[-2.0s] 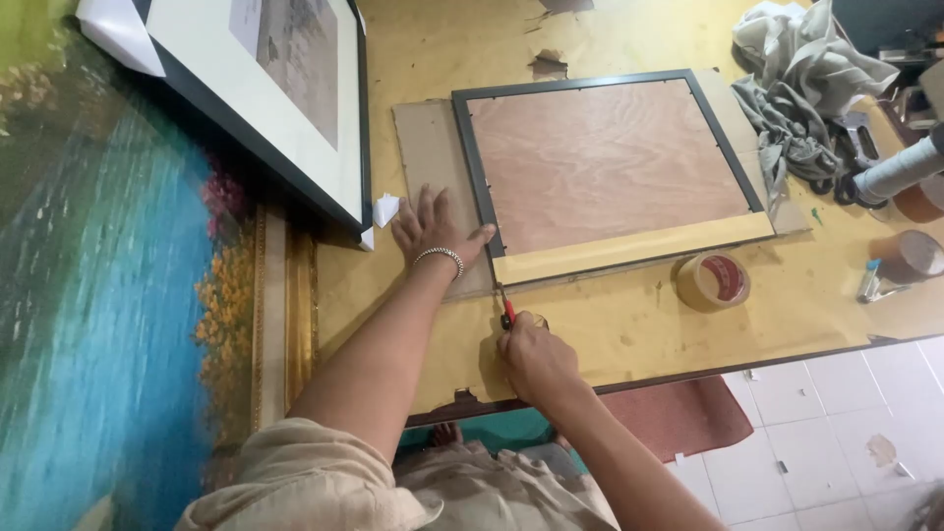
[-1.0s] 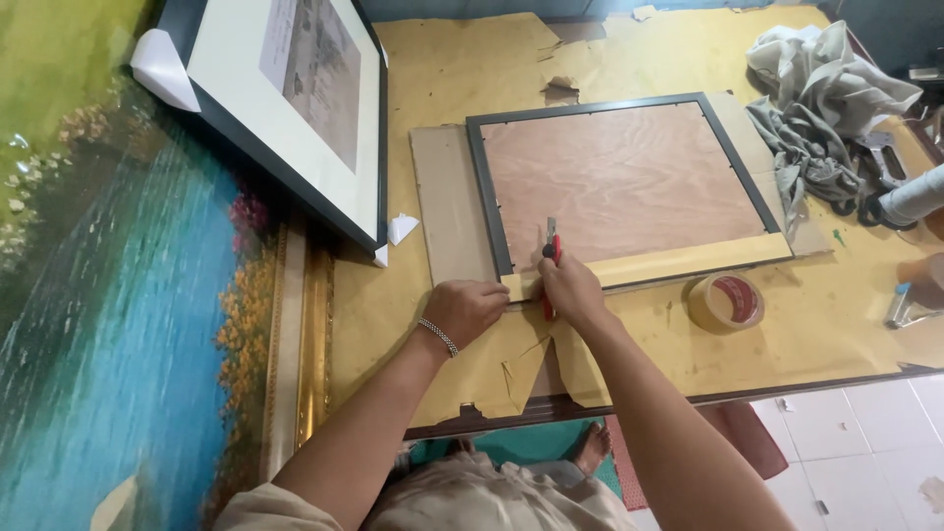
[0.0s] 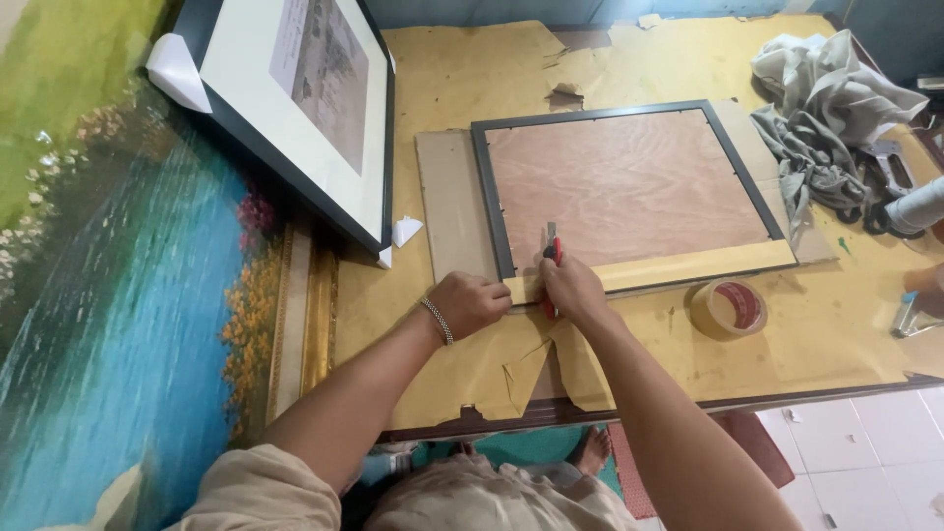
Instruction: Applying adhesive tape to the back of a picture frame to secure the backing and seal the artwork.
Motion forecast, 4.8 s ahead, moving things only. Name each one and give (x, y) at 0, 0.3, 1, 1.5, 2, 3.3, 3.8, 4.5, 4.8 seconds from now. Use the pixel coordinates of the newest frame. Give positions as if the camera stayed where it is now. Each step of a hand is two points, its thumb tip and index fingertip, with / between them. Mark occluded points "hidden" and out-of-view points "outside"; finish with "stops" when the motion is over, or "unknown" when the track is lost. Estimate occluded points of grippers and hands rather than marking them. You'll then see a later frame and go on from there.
red utility knife: (553, 254) (553, 252) (552, 254) (552, 253) (552, 252) (542, 256) (465, 301) (469, 348) (469, 348)
left hand: (501, 300)/(495, 306) (505, 299)/(500, 297) (503, 300)/(494, 303) (505, 295)/(497, 296) (459, 278)/(456, 279) (440, 300)/(454, 295) (420, 277)/(429, 273) (642, 168)/(691, 193) (716, 150)/(802, 133)
right hand: (539, 265)/(543, 280) (541, 263)/(545, 277) (535, 263)/(543, 276) (537, 262)/(545, 276) (538, 262)/(544, 278) (527, 261)/(542, 276) (478, 331)/(481, 305) (687, 226)/(667, 186) (817, 214)/(822, 204)

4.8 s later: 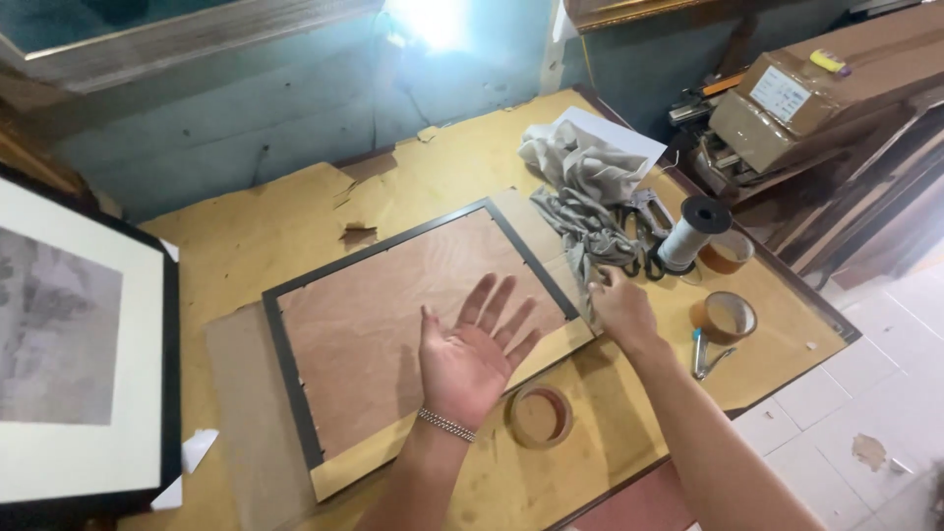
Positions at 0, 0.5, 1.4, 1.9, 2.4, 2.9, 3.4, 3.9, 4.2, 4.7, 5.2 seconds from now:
dark gray rag: (587, 233) (584, 219) (454, 377) (482, 409) (447, 430) (366, 465) (379, 465) (376, 458) (389, 447) (440, 436) (478, 422)
left hand: (424, 308)/(491, 271) (439, 282)/(477, 262) (408, 318)/(422, 333) (319, 441)/(309, 411) (304, 455)/(296, 417) (292, 461)/(293, 418) (293, 461)/(293, 418) (297, 470)/(290, 421) (296, 469)/(289, 418) (313, 469)/(292, 422) (353, 441)/(314, 403)
right hand: (592, 286)/(598, 271) (613, 201)/(612, 213) (424, 383)/(435, 347) (451, 434)/(440, 421) (405, 462)/(393, 434) (307, 515)/(297, 478) (321, 506)/(313, 474) (314, 509)/(306, 466) (319, 483)/(322, 451) (385, 464)/(376, 443) (416, 458)/(417, 425)

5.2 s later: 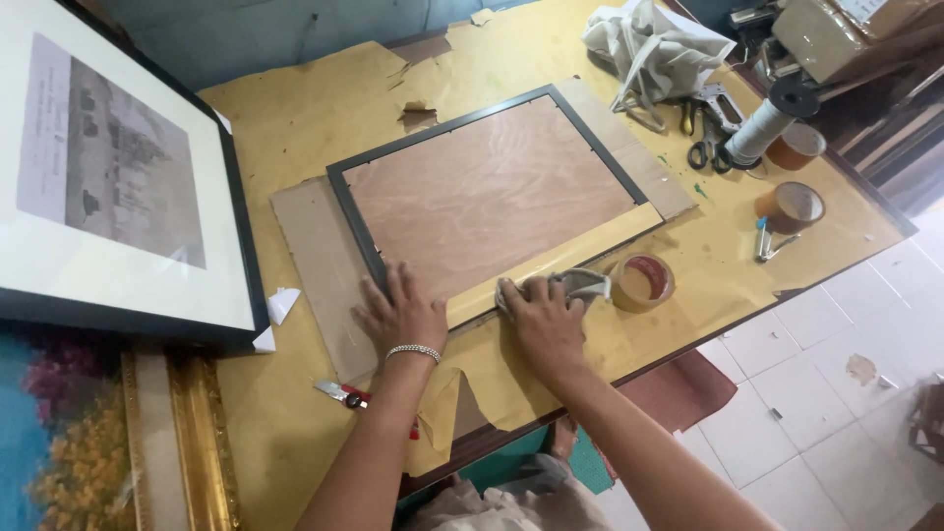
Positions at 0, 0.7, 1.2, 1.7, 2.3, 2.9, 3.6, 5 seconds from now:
dark gray rag: (561, 288) (659, 237) (678, 225) (676, 221) (669, 233) (681, 228) (691, 212) (470, 316)
left hand: (440, 302)/(402, 266) (578, 249)/(561, 218) (593, 261)/(565, 221) (593, 263)/(565, 222) (592, 264)/(565, 222) (592, 263)/(565, 222) (593, 263)/(565, 222) (394, 300)/(377, 271)
right hand: (507, 313)/(505, 286) (629, 246)/(619, 229) (662, 236)/(647, 219) (656, 235)/(642, 214) (636, 251)/(630, 227) (663, 241)/(647, 219) (673, 219)/(654, 202) (430, 361)/(405, 341)

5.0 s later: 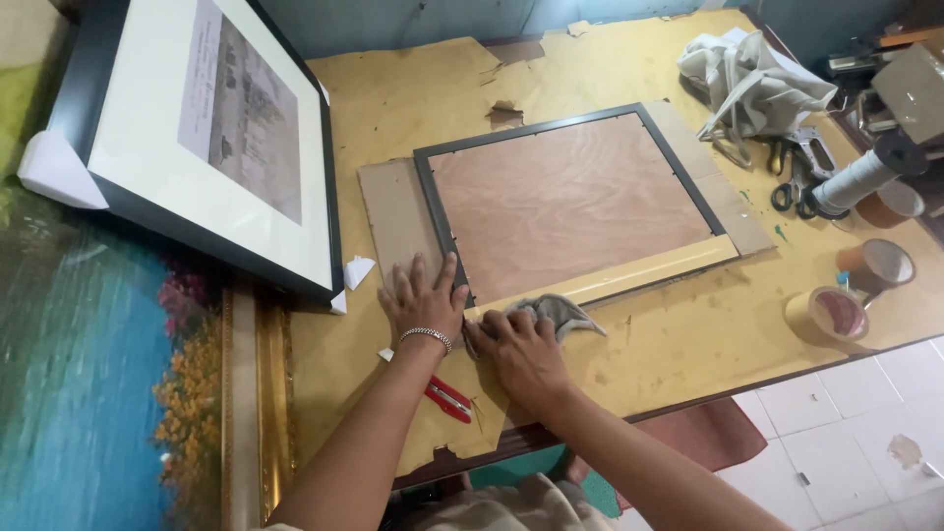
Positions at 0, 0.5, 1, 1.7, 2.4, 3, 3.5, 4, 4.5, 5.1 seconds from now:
black picture frame with plywood backing: (568, 209) (568, 209) (568, 209) (568, 209) (574, 205) (595, 105) outside outside outside (576, 210)
dark gray rag: (538, 316) (599, 308) (606, 306) (789, 267) (793, 260) stops
left hand: (464, 287)/(451, 257) (466, 286)/(452, 258) (521, 289)/(509, 259) (652, 270)/(631, 243) (451, 235)/(415, 244) (484, 80)/(406, 93) outside outside outside/(451, 18) (472, 252)/(432, 261)
right hand: (493, 351)/(471, 328) (549, 320)/(528, 298) (539, 340)/(522, 301) (731, 272)/(725, 247) (670, 157)/(685, 155) (705, 85)/(715, 101) outside outside outside (684, 172)/(696, 188)

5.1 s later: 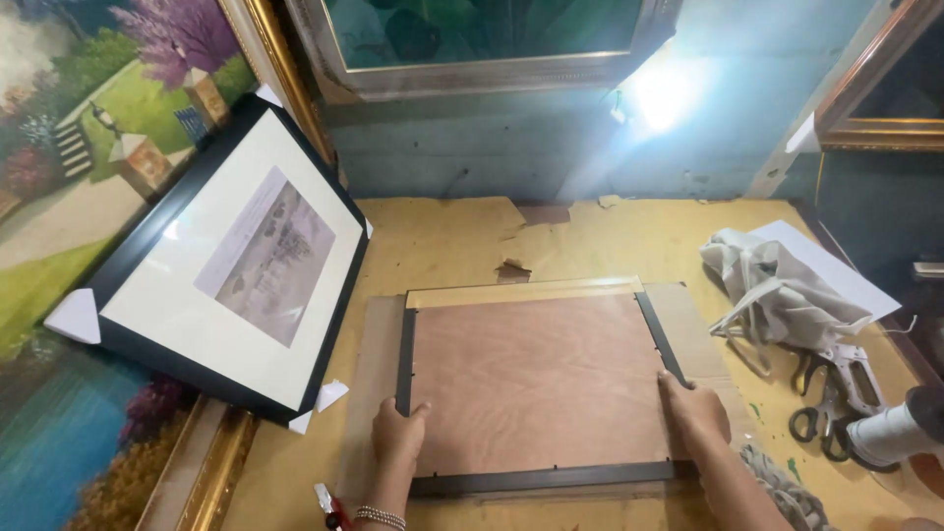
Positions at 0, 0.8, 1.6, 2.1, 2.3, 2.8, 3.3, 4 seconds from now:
black picture frame with plywood backing: (538, 383) (546, 364) (543, 371) stops
tan tape roll with red core: outside outside outside outside outside outside (527, 448) (508, 444)
left hand: (426, 402)/(393, 399) (434, 387)/(407, 371) (338, 480)/(352, 484) (500, 447)/(539, 443) (624, 510)/(630, 482) (667, 517)/(675, 507) (528, 489)/(509, 450) (498, 481)/(477, 451)
right hand: (662, 369)/(686, 385) (671, 377)/(688, 374) (440, 469)/(435, 443) (650, 478)/(653, 473) outside outside (567, 419)/(556, 402) (536, 448)/(541, 428)

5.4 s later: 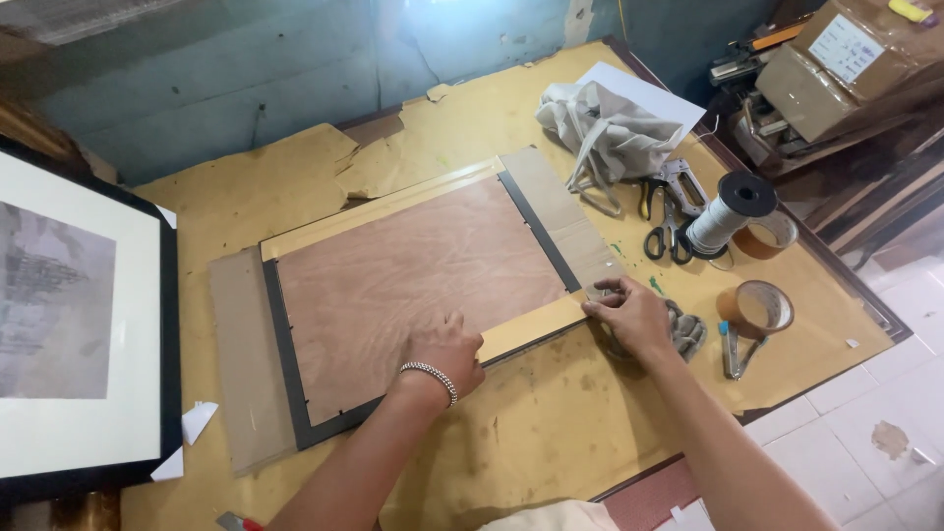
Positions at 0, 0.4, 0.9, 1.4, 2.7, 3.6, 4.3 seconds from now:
right hand: (585, 307)/(596, 287) (587, 307)/(597, 286) (586, 308)/(597, 287) (585, 308)/(596, 288) (581, 297)/(596, 283) (580, 296)/(593, 281) (553, 332)/(546, 309)

